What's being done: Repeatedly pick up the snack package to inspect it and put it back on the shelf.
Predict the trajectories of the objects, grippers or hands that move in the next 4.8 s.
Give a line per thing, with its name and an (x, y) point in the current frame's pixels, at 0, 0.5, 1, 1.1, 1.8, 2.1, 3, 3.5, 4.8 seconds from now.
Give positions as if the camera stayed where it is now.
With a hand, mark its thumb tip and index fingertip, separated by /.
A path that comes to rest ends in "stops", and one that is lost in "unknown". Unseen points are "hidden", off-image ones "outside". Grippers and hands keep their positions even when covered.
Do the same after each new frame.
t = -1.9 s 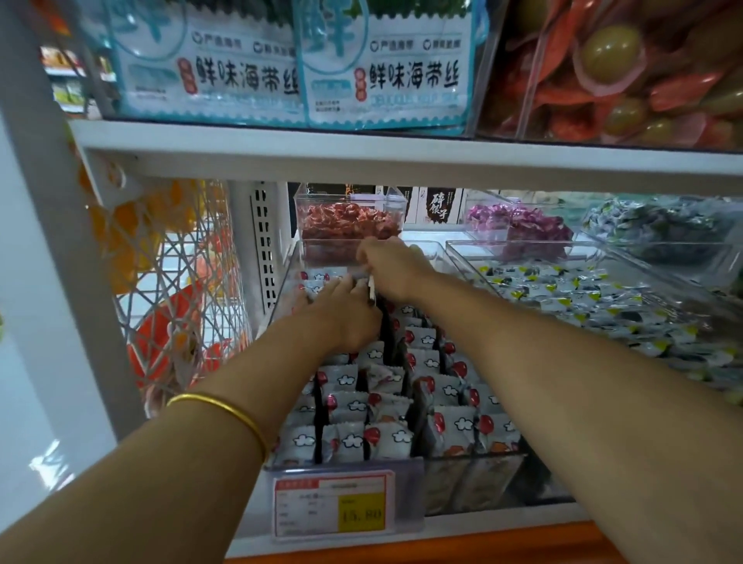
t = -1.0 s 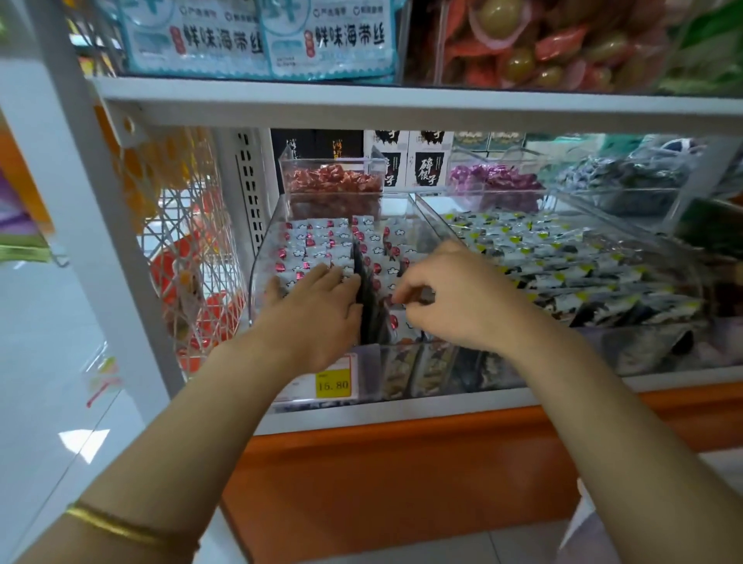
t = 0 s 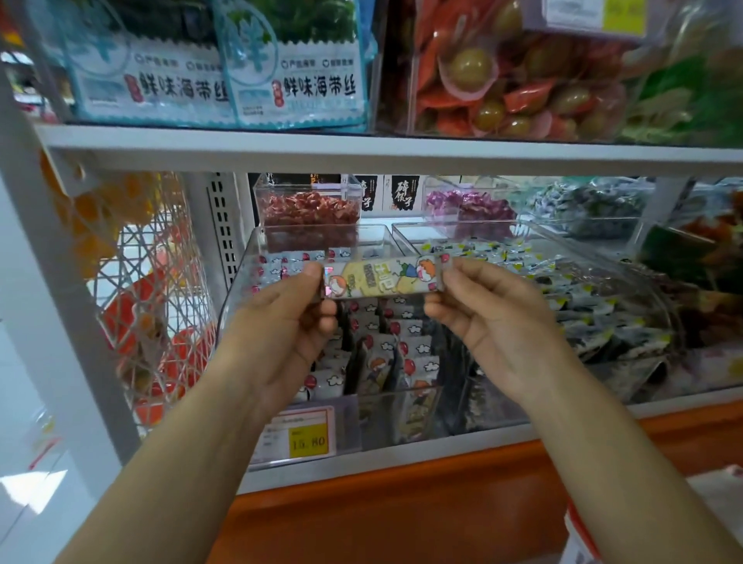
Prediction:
small cartoon-printed snack packet: (381, 277) (395, 287) (403, 311) (405, 314) (402, 313) (404, 321) (382, 362) (368, 405) (368, 405)
small cartoon-printed snack packet: (375, 349) (375, 349) (375, 349) (375, 349) (375, 349) (375, 349) (375, 349) (375, 349) (372, 283)
left hand: (322, 263)/(328, 280) (345, 280)/(363, 270) (372, 306)/(379, 280) (380, 312)/(379, 297) (381, 313)/(377, 298) (364, 308)/(381, 286) (341, 343)/(358, 328) (340, 329)/(354, 324) (311, 278)/(330, 299)
right hand: (446, 278)/(435, 268) (441, 273)/(444, 276) (434, 274)/(436, 296) (433, 276)/(433, 295) (429, 277)/(425, 289) (443, 295)/(433, 309) (361, 344)/(378, 308) (396, 318)/(365, 320) (426, 290)/(422, 276)

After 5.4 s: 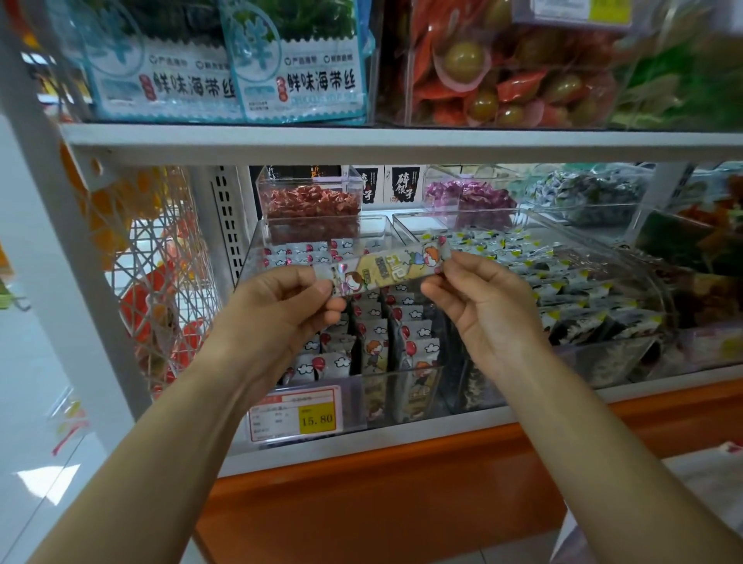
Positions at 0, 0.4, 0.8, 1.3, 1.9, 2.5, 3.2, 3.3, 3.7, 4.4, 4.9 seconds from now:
small cartoon-printed snack packet: (384, 269) (389, 278) (399, 294) (383, 314) (384, 268) (414, 283) (367, 329) stops
small cartoon-printed snack packet: hidden hidden hidden hidden hidden hidden hidden hidden hidden (374, 318) (393, 262)
left hand: (329, 286)/(334, 291) (347, 280)/(345, 269) (357, 293)/(363, 268) (352, 284)/(343, 318) (355, 274)/(358, 256) (378, 342)/(373, 341) (341, 328)/(350, 326) (331, 327)/(346, 322) (314, 317)/(341, 312) (316, 314)/(340, 310) (345, 287)/(331, 240)
right hand: (444, 263)/(440, 256) (427, 272)/(419, 249) (430, 260)/(433, 285) (410, 273)/(406, 286) (409, 275)/(408, 239) (420, 266)/(438, 247) (358, 319)/(360, 311) (367, 321)/(360, 331) (384, 309)/(348, 308) (360, 303)/(364, 301) (437, 227)/(439, 232)

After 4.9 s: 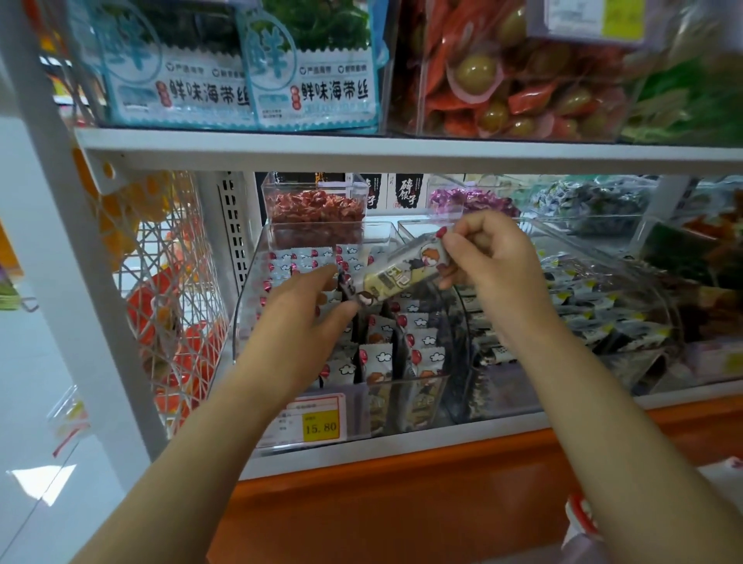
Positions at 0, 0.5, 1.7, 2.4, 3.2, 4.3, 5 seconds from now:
small cartoon-printed snack packet: (401, 270) (383, 270) (408, 308) (379, 275) (404, 287) (377, 320) (377, 320)
small cartoon-printed snack packet: hidden hidden hidden hidden hidden (371, 301) (377, 271)
left hand: (352, 294)/(338, 247) (325, 275)/(336, 284) (379, 300)/(372, 298) (346, 275)/(345, 243) (387, 353)/(377, 323) (338, 314)/(343, 296) (322, 293)/(327, 264)
right hand: (445, 236)/(447, 241) (434, 280)/(428, 258) (423, 270)/(421, 285) (402, 287)/(402, 244) (397, 274)/(411, 252) (401, 289)/(374, 282) (405, 234)/(410, 239)

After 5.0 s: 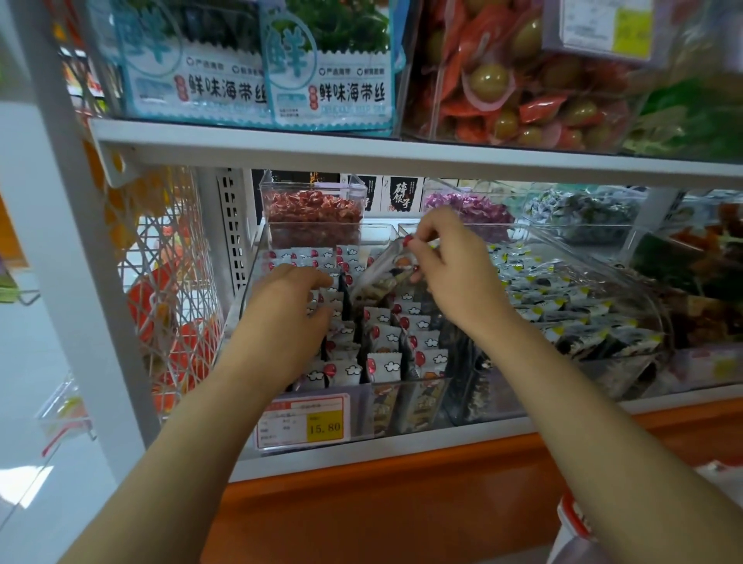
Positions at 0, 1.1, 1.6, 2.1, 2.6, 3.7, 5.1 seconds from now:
small cartoon-printed snack packet: (382, 272) (406, 270) (399, 266) (396, 276) (419, 302) (453, 258) (369, 313)
left hand: (327, 293)/(332, 265) (347, 270)/(342, 286) (327, 279)/(327, 281) (354, 285)/(334, 269) (387, 310)/(383, 264) (368, 278)/(377, 260) (330, 294)/(350, 288)
right hand: (411, 237)/(415, 242) (450, 265)/(443, 272) (454, 262)/(441, 264) (434, 268)/(436, 281) (437, 269)/(441, 290) (466, 252)/(469, 252) (380, 295)/(361, 309)

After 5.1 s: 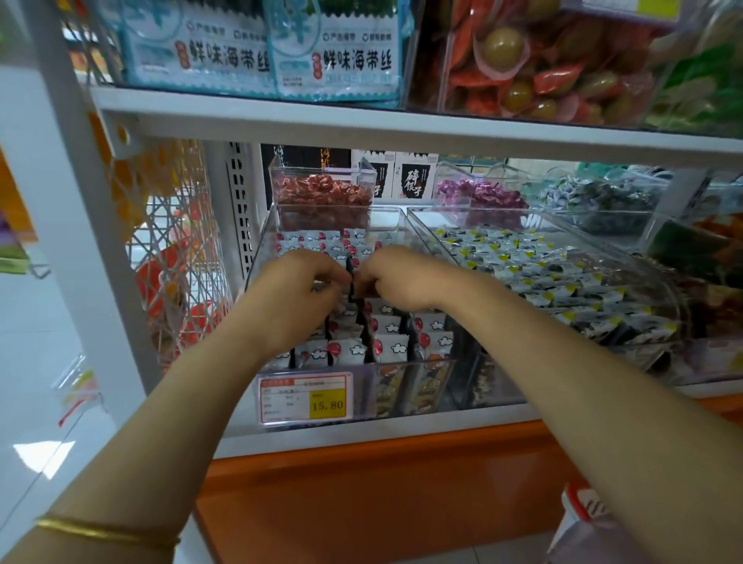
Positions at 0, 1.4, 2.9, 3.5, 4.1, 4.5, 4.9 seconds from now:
small cartoon-printed snack packet: hidden (393, 264) (403, 273) (401, 298) (393, 254) (450, 243) (448, 244)
left hand: (335, 274)/(355, 269) (343, 264)/(353, 262) (369, 265)/(375, 243) (380, 268)/(380, 284) (369, 257)/(360, 220) (379, 275)/(381, 263) (384, 301)/(376, 297)
right hand: (386, 278)/(367, 291) (446, 249)/(440, 249) (434, 258)/(429, 258) (425, 262)/(424, 281) (412, 269)/(418, 223) (465, 230)/(470, 236) (461, 231)/(468, 237)

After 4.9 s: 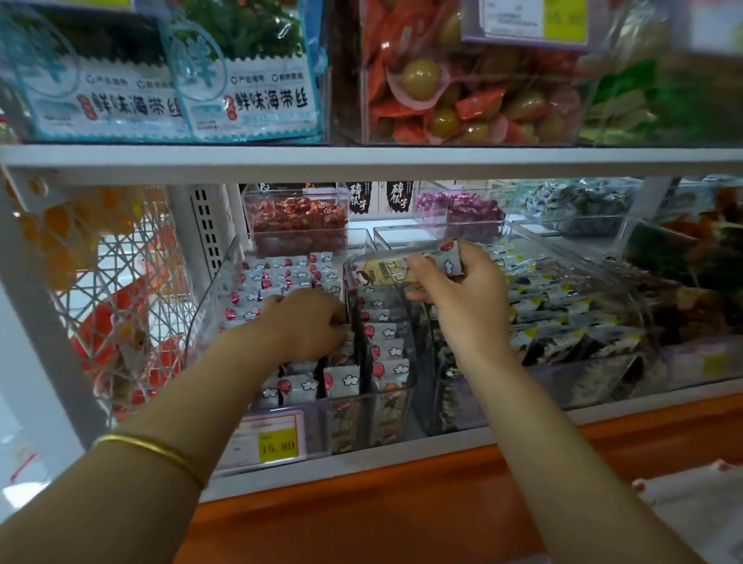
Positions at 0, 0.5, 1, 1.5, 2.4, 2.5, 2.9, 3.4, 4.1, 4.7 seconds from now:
small cartoon-printed snack packet: (405, 266) (342, 282) (334, 304) (343, 301) hidden hidden hidden hidden hidden hidden
small cartoon-printed snack packet: hidden hidden hidden (331, 289) (348, 285) (351, 288) (354, 287) (353, 310) (332, 334) (337, 286)
left hand: (346, 327)/(341, 323) (338, 342)/(339, 331) (299, 324)/(303, 310) (291, 314)/(296, 288) (293, 285)/(305, 295) (297, 283)/(300, 293) (297, 273)/(296, 290) (310, 316)/(326, 277) (308, 313)/(308, 332) (310, 299)/(324, 298)
right hand: (412, 254)/(421, 259) (324, 279)/(334, 249) (348, 295)/(332, 305) (327, 283)/(324, 283) (395, 278)/(390, 281) (400, 286)/(393, 287) (405, 293)/(403, 285) (381, 283)/(380, 289) (362, 292)/(367, 319) (359, 296)/(364, 256)

